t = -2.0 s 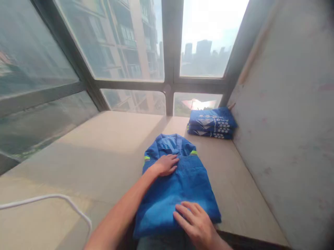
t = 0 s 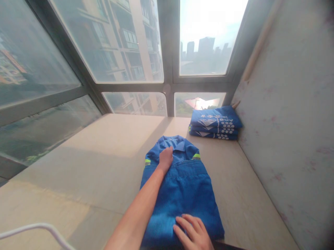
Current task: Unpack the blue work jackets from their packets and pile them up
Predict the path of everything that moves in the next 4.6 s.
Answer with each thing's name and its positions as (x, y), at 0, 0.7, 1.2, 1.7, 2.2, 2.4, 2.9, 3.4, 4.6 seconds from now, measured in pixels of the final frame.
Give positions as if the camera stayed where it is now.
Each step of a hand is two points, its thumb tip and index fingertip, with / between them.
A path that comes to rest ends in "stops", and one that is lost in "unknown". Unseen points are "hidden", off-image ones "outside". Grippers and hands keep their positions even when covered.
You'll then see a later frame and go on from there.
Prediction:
left hand: (170, 153)/(172, 151) (173, 161)/(176, 159) (174, 160)/(177, 157) (173, 161)/(177, 158) (173, 161)/(176, 158) (173, 162)/(176, 159) (173, 162)/(175, 155) (173, 161)/(174, 156) (170, 164)/(175, 159)
right hand: (184, 235)/(176, 228) (183, 237)/(175, 229) (182, 158)/(182, 156) unknown

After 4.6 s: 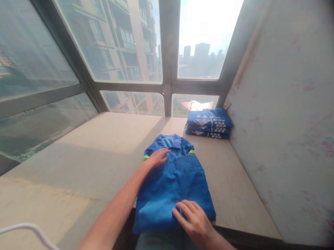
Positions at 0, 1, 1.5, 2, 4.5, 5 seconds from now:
blue work jacket with neon stripes: (173, 184) (173, 145) (171, 151) (172, 165) (174, 175) (170, 179)
left hand: (168, 159)/(173, 155) (152, 144)/(155, 146) (150, 150)/(150, 150) (150, 161)/(151, 163) (155, 179)/(156, 180) (150, 178)/(153, 178)
right hand: (180, 215)/(173, 211) (187, 138)/(190, 133) unknown

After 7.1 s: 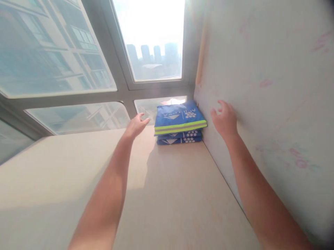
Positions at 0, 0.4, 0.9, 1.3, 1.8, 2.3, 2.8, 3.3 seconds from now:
right hand: (210, 110)/(215, 103) (200, 185)/(197, 176) (201, 183)/(200, 174) stops

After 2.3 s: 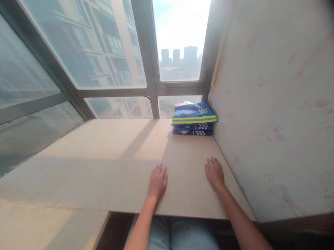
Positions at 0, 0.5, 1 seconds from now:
left hand: (165, 175)/(166, 168) (165, 175)/(166, 168) (171, 179)/(171, 171)

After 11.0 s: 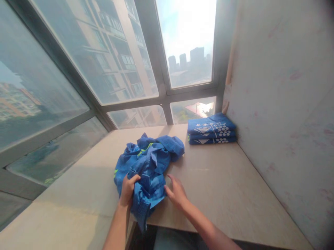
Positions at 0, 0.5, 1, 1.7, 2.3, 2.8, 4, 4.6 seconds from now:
blue work jacket with neon stripes: (147, 170) (147, 176) (152, 180) (160, 178) stops
left hand: (138, 176)/(140, 174) (123, 156)/(122, 156) (147, 167)/(145, 163) (153, 189)/(153, 177) (137, 191)/(140, 179) (163, 189)/(161, 180) (161, 190)/(164, 190) (163, 190)/(165, 190)
right hand: (166, 186)/(168, 175) (171, 142)/(172, 147) (170, 172)/(168, 172) (188, 175)/(186, 174) (167, 189)/(160, 184) (167, 182)/(166, 182) (165, 189)/(163, 188) (168, 190)/(168, 194)

